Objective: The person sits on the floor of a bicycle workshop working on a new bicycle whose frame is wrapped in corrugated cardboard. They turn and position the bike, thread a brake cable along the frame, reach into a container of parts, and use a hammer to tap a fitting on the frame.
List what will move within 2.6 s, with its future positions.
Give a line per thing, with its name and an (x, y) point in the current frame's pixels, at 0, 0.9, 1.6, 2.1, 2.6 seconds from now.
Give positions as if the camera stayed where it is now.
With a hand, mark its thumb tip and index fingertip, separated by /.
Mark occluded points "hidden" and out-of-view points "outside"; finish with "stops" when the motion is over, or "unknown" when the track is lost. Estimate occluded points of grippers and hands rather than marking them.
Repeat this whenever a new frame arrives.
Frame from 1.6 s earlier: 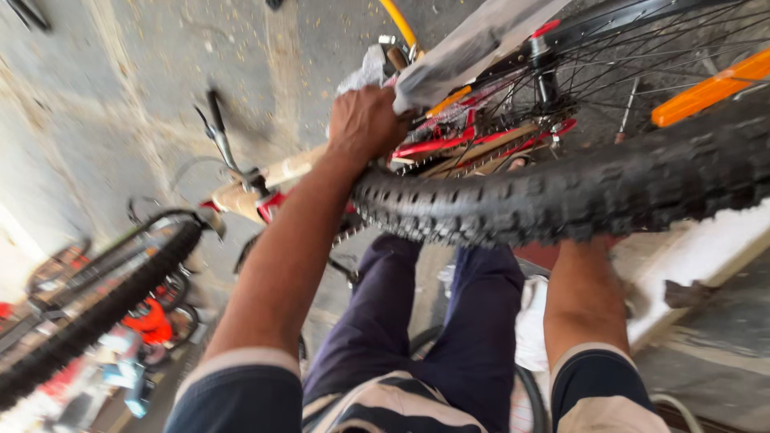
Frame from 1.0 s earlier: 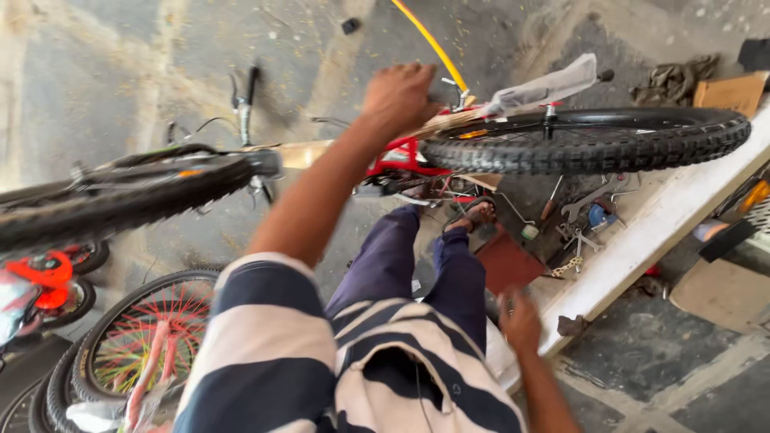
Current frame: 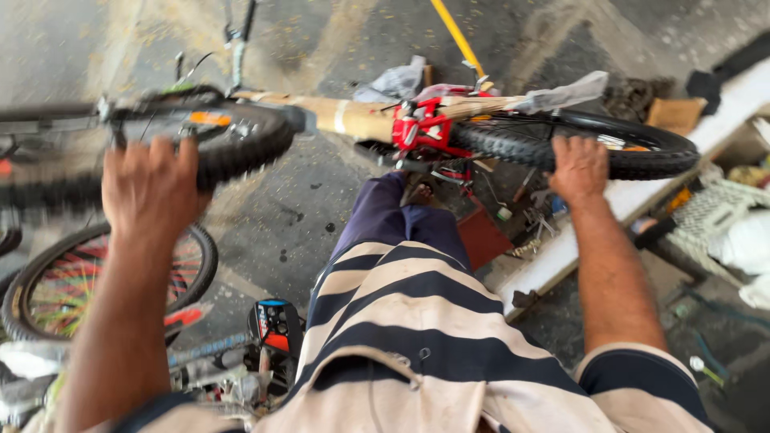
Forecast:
red bicycle wrapped in cardboard: (391, 123) (401, 172) (382, 202) (387, 182) (382, 183)
yellow air hose: (457, 36) (457, 36) (517, 84) (499, 83) (499, 83)
left hand: (199, 185)/(183, 160) (264, 333)/(244, 294) (247, 349)/(247, 321) (251, 237)/(231, 241) (207, 225)/(161, 227)
right hand: (546, 171)/(559, 143) (487, 140)/(495, 129) (514, 94)/(530, 83) (435, 137)/(440, 130) (489, 128)/(496, 138)

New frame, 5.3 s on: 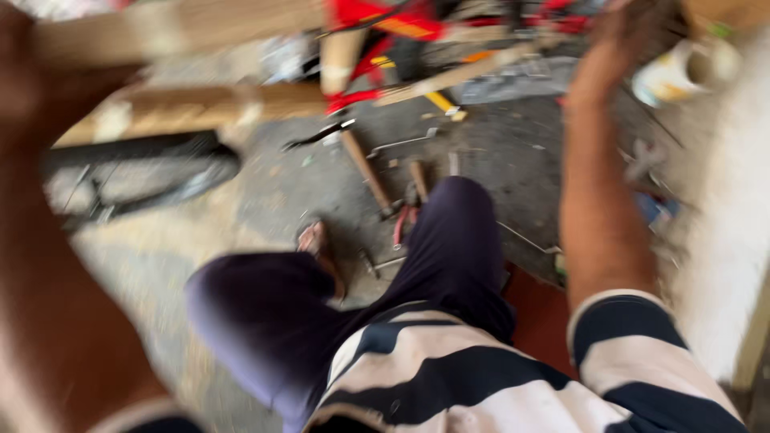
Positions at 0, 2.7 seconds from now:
low reddish-brown stool: (538, 315) (558, 339)
right hand: outside (517, 308)/(549, 301)

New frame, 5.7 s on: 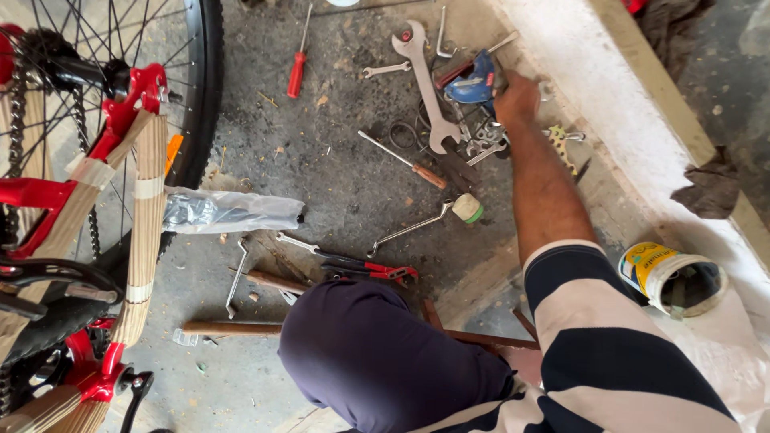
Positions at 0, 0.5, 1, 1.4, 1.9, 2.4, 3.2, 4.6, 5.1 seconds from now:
red bicycle wrapped in cardboard: hidden hidden (53, 282) outside outside outside outside outside outside
right hand: (493, 78)/(494, 62) (492, 73)/(490, 60) (493, 82)/(504, 78) (293, 298)/(288, 287) outside outside outside outside outside

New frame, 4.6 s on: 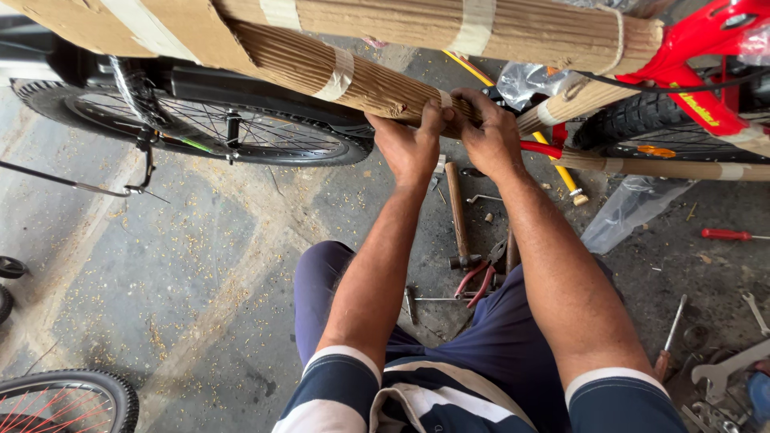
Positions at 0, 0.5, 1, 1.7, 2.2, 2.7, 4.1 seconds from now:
left hand: (433, 103)/(384, 96) (441, 106)/(389, 100) (461, 117)/(406, 105) (448, 103)/(409, 98) (419, 86)/(377, 87) (408, 90)/(360, 84) (378, 82)/(353, 64)
right hand: (446, 110)/(456, 93) (453, 114)/(456, 90) (468, 110)/(465, 97) (468, 109)/(466, 95) (468, 109)/(465, 96) (469, 110)/(467, 97) (423, 133)/(428, 82)

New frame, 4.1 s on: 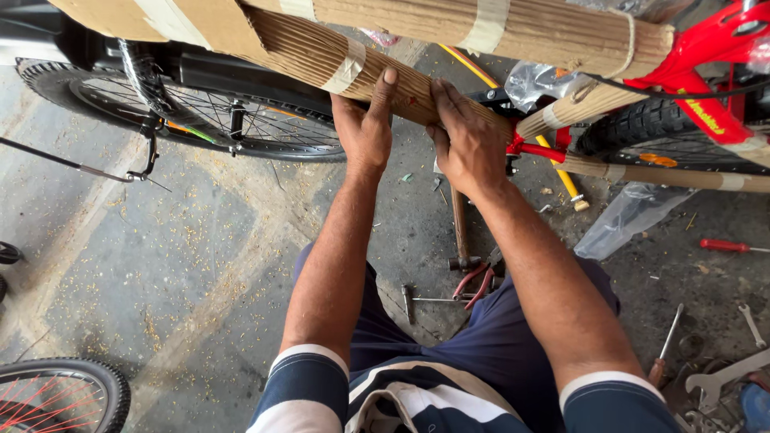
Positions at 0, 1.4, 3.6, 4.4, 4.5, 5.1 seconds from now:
red bicycle wrapped in cardboard: (433, 94) (438, 97) (482, 108) (435, 92) (434, 85) (440, 84)
left hand: (388, 77)/(363, 59) (406, 91)/(377, 73) (366, 84)/(351, 72) (426, 78)/(373, 68) (428, 77)/(375, 70) (435, 79)/(378, 68)
right hand: (430, 130)/(438, 80) (440, 136)/(449, 98) (637, 360)/(655, 364) (761, 379)/outside outside (502, 125)/(514, 93)

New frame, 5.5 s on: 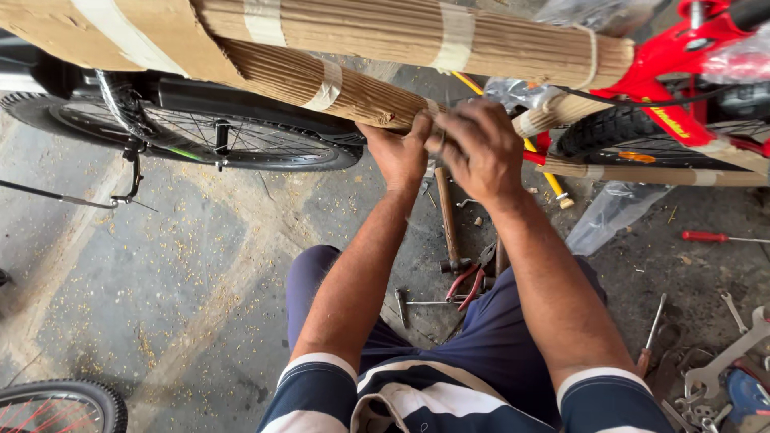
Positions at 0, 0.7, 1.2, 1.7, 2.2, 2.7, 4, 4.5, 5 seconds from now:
U-shaped metal wire: (443, 142) (535, 125) (520, 114) (516, 115) (520, 134) (518, 125) (507, 133) (515, 135) (516, 137)
right hand: (437, 139)/(446, 118) (469, 121)/(475, 115) (455, 108)/(460, 100) (454, 108)/(459, 102) (465, 113)/(474, 107) (455, 112)/(463, 105) (454, 110)/(458, 108) (458, 113)/(465, 107) (459, 114)/(466, 107)

